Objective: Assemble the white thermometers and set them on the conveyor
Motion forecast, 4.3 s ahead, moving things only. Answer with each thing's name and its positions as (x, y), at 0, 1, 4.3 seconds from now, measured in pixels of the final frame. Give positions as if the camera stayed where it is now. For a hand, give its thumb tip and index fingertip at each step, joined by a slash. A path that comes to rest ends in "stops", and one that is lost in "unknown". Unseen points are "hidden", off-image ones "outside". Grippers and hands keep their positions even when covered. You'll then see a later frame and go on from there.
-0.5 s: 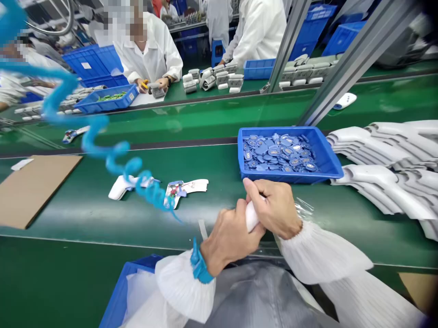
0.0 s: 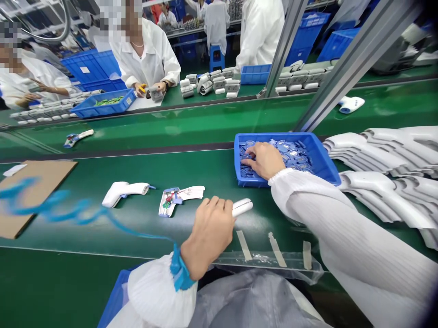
white thermometer: (240, 208) (254, 210) (251, 126)
white thermometer: (78, 138) (78, 138) (169, 119)
left hand: (232, 216)/(230, 212) (253, 216)/(251, 205) (158, 139)/(154, 143)
right hand: (242, 159)/(244, 156) (265, 207)/(256, 203) (261, 195)/(242, 205)

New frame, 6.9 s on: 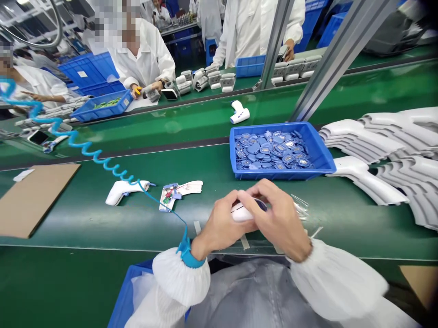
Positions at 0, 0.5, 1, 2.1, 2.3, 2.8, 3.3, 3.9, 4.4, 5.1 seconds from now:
white thermometer: (246, 210) (241, 229) (236, 216) (240, 191) (244, 191) (254, 202) (250, 220) (248, 217) (175, 139) (223, 122)
white thermometer: (178, 193) (178, 193) (178, 193) (178, 193) (178, 193) (178, 193) (178, 193) (178, 193) (178, 193) (194, 205)
left hand: (259, 223)/(252, 211) (250, 228)/(252, 214) (250, 225)/(243, 214) (246, 200)/(241, 195) (251, 200)/(245, 194) (242, 195)/(242, 202) (235, 190)/(230, 211) (223, 180)/(221, 201) (161, 130)/(162, 144) (196, 207)/(191, 202)
right hand: (244, 195)/(250, 204) (233, 187)/(247, 211) (233, 187)/(243, 209) (257, 178)/(248, 174) (254, 189)/(251, 184) (264, 202)/(258, 197) (250, 226)/(261, 233) (239, 229)/(245, 235) (237, 209)/(236, 199) (200, 199)/(198, 198)

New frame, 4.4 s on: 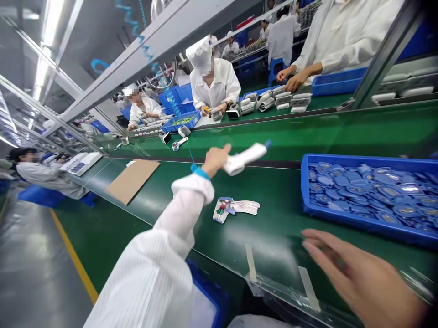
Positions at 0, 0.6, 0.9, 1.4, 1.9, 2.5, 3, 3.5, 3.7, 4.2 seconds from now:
white thermometer: (245, 159) (323, 157) stops
white thermometer: (233, 208) (252, 226) (290, 240) (329, 257) (356, 272) (336, 264) (325, 278) (323, 272) (303, 246) (284, 214)
white casing half: hidden hidden hidden outside outside (330, 266) hidden hidden hidden hidden
left hand: (230, 147)/(229, 160) (255, 230)/(249, 222) (286, 242)/(280, 241) (327, 246)/(318, 247) (333, 239)/(345, 259) (364, 296)/(346, 264) (348, 298)/(342, 277) (337, 285)/(318, 262) (305, 258)/(288, 247) (276, 223)/(272, 217)
right hand: (311, 253)/(308, 239) (261, 222)/(257, 220) (319, 251)/(318, 258) outside unknown

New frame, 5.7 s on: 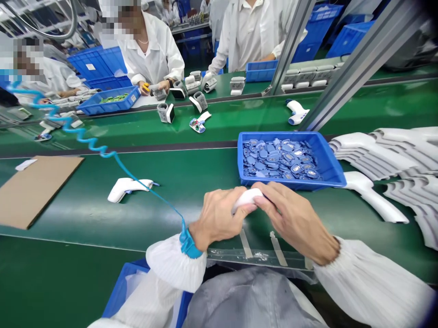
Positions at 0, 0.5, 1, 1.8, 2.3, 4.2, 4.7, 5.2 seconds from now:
white thermometer: (246, 199) (255, 225) (238, 221) (232, 236) (270, 114) stops
white thermometer: (200, 122) (200, 122) (200, 122) (200, 122) (241, 115) (274, 218) (260, 211) (265, 216)
white casing half: (371, 193) (371, 193) (371, 193) (371, 193) hidden hidden hidden (342, 259)
left hand: (253, 204)/(250, 198) (240, 194)/(232, 213) (217, 180)/(221, 201) (234, 219)/(224, 217) (183, 134)/(178, 135) (269, 213)/(266, 209) (255, 204)/(254, 203) (256, 207)/(255, 204)
right hand: (258, 197)/(251, 193) (252, 222)/(248, 222) (234, 225)/(236, 230) (254, 216)/(249, 212) (239, 120)/(245, 119) unknown

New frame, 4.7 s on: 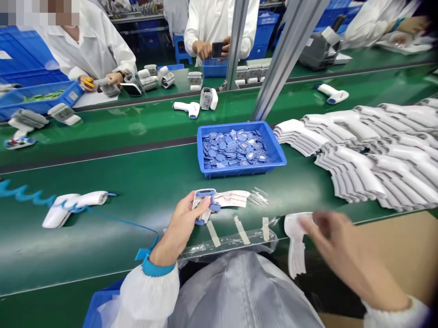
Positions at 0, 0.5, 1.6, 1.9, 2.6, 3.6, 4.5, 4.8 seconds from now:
white thermometer: (216, 202) (218, 208) (209, 228) (205, 234) (200, 232) (180, 224) (183, 215) (177, 207)
white casing half: hidden (272, 230) (202, 236) (196, 242) (194, 239) hidden hidden hidden
left hand: (212, 197)/(214, 196) (212, 199)/(215, 197) (194, 233)/(189, 214) (200, 236)/(195, 214) (198, 229)/(192, 205) (204, 222)/(202, 211) (192, 221)/(183, 221) (171, 219)/(170, 210)

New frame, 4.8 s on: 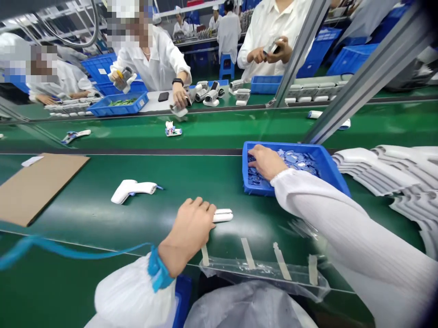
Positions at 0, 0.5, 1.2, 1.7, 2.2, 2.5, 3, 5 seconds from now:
white thermometer: (220, 215) (209, 200) (195, 182) (245, 219) (257, 227) (253, 237) (251, 243) (236, 114)
open thermometer body with wiring: (173, 129) (178, 146) (184, 168) (186, 204) stops
small blue cover: hidden hidden (278, 210) (262, 217) hidden hidden hidden hidden
right hand: (251, 163)/(247, 159) (271, 150)/(269, 151) (284, 208)/(273, 205) (269, 220)/(255, 213) (273, 228)/(261, 219) (264, 244)/(258, 238) (261, 237)/(258, 260) unknown

